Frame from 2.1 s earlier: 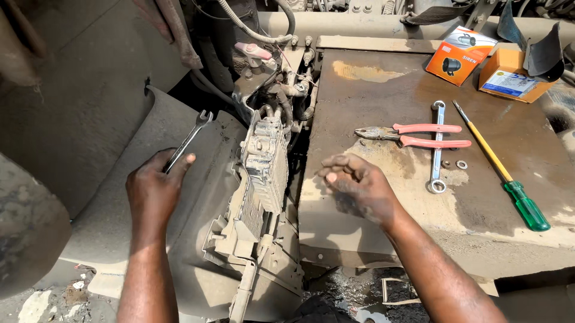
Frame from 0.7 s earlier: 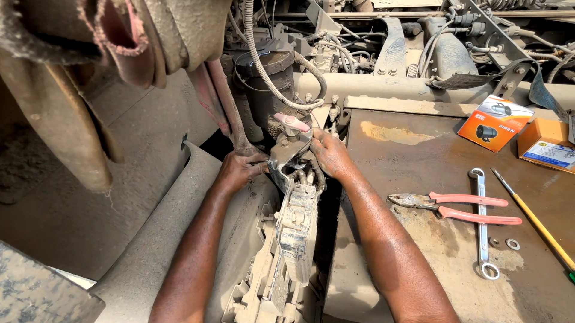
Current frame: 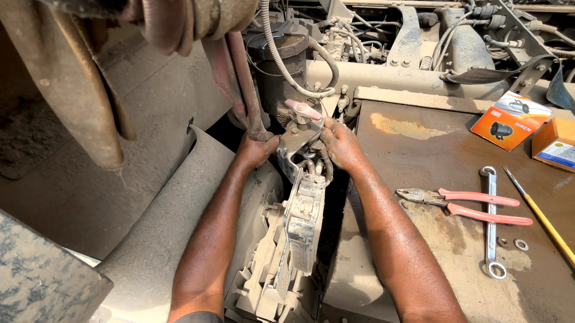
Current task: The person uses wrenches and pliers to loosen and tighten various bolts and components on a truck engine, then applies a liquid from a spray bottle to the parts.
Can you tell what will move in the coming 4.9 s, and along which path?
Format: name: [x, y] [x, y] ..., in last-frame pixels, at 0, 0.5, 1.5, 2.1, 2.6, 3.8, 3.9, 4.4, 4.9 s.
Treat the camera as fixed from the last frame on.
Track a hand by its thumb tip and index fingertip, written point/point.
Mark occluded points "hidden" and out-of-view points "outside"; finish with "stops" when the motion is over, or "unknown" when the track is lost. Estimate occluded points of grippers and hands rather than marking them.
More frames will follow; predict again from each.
silver open-end wrench: hidden hidden [270, 148] [204, 148] [207, 145] [249, 156] [253, 156] [255, 166] [253, 168]
left hand: [278, 140]/[271, 149] [277, 137]/[266, 138] [282, 148]/[281, 145] [211, 151]/[213, 150] [214, 144]/[212, 144] [235, 152]/[228, 145] [241, 153]/[235, 146] [245, 163]/[240, 158] [246, 162]/[239, 159]
right hand: [324, 130]/[317, 121] [319, 129]/[313, 123] [317, 124]/[316, 125] [322, 120]/[319, 125] [325, 121]/[324, 130] [312, 130]/[309, 131] [312, 130]/[308, 131] [309, 126]/[309, 132] [309, 125]/[305, 127]

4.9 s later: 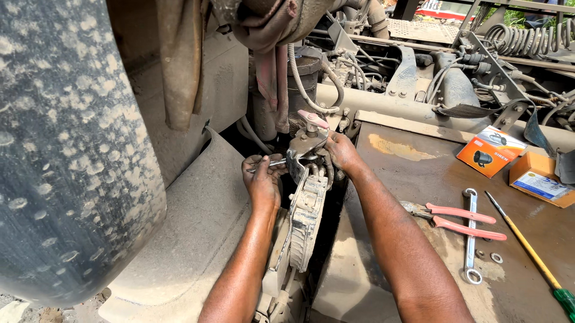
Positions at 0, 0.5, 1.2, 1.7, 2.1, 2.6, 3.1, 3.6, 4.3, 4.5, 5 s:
silver open-end wrench: [271, 164] [274, 150] [275, 162] [272, 159] [272, 156] hidden hidden hidden hidden hidden hidden
left hand: [266, 158]/[260, 155] [265, 142]/[262, 139] [266, 150]/[264, 147] [266, 149]/[265, 147] [259, 140]/[264, 144] [277, 137]/[273, 154] [280, 137]/[274, 149] [283, 138]/[278, 154] [285, 135]/[277, 147] [283, 133]/[277, 146] [281, 126]/[279, 134]

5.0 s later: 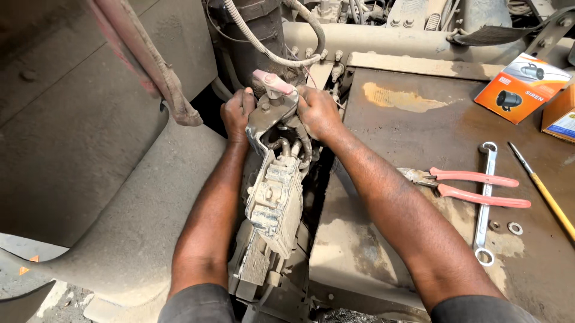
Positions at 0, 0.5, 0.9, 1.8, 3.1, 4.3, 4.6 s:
silver open-end wrench: hidden hidden hidden [249, 118] [236, 135] [248, 129] hidden
left hand: [248, 86]/[249, 96] [234, 77]/[242, 87] [233, 82]/[239, 84] [245, 94]/[241, 100] [251, 135]/[246, 136] [250, 138]/[245, 132] [257, 136]/[253, 125]

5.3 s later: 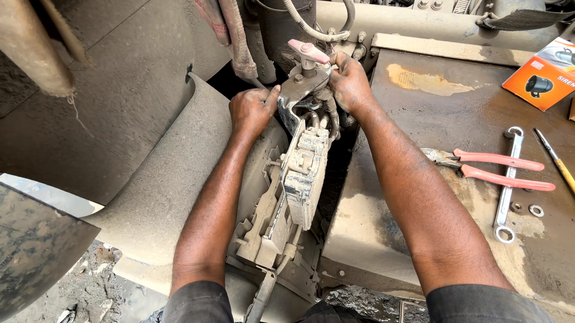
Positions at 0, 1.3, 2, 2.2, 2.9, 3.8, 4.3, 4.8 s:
left hand: [278, 87]/[268, 107] [285, 77]/[282, 88] [286, 75]/[286, 87] [278, 72]/[282, 87] [279, 82]/[279, 80] [281, 82]/[273, 77] [282, 90]/[291, 88] [282, 92]/[292, 91]
right hand: [326, 72]/[320, 64] [322, 70]/[315, 68] [323, 75]/[319, 72] [323, 74]/[319, 71] [321, 84]/[310, 79] [330, 97]/[320, 88] [326, 88]/[317, 86] [322, 92]/[315, 84]

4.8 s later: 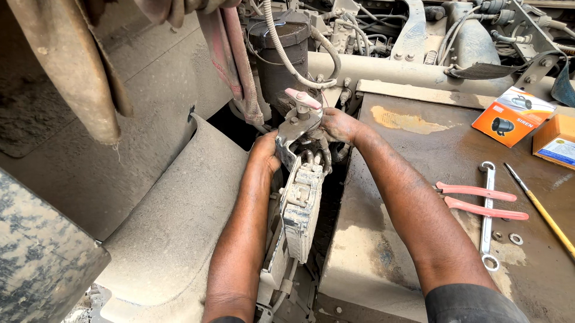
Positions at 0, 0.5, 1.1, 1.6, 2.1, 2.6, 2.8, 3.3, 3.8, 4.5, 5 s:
silver open-end wrench: hidden hidden hidden hidden [267, 149] [259, 144] [260, 148] [254, 145] [257, 145] [265, 136] hidden
left hand: [279, 129]/[288, 127] [279, 126]/[288, 126] [279, 118]/[287, 119] [279, 115]/[277, 114] [253, 130]/[256, 130] [248, 138]/[240, 136] [249, 143]/[239, 141] [240, 140]/[239, 139] [238, 138]/[245, 134] [253, 125]/[262, 124] [270, 113]/[272, 117]
right hand: [316, 128]/[309, 122] [320, 130]/[311, 124] [318, 125]/[310, 120] [319, 118]/[319, 119] [322, 121]/[318, 118] [316, 117]/[314, 121] [315, 118]/[315, 118] [315, 120]/[314, 116] [317, 124]/[315, 121] [317, 117]/[315, 119] [318, 116]/[318, 121]

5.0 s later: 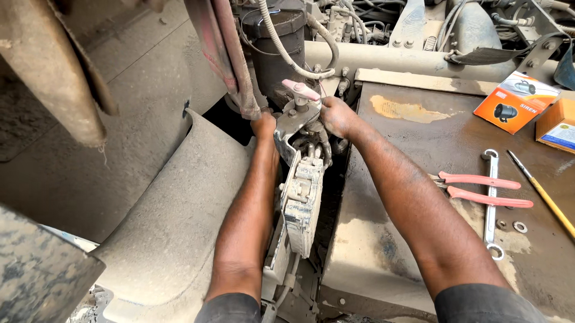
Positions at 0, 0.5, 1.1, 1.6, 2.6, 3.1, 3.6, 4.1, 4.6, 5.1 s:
silver open-end wrench: hidden hidden hidden hidden [266, 142] [264, 149] hidden hidden hidden [231, 137]
left hand: [267, 105]/[269, 108] [263, 119]/[268, 114] [273, 115]/[274, 130] [293, 114]/[290, 111] [275, 142]/[261, 147] [278, 144]/[274, 144] [275, 143]/[268, 151] [275, 133]/[268, 141] [289, 108]/[286, 113] [223, 124]/[214, 138]

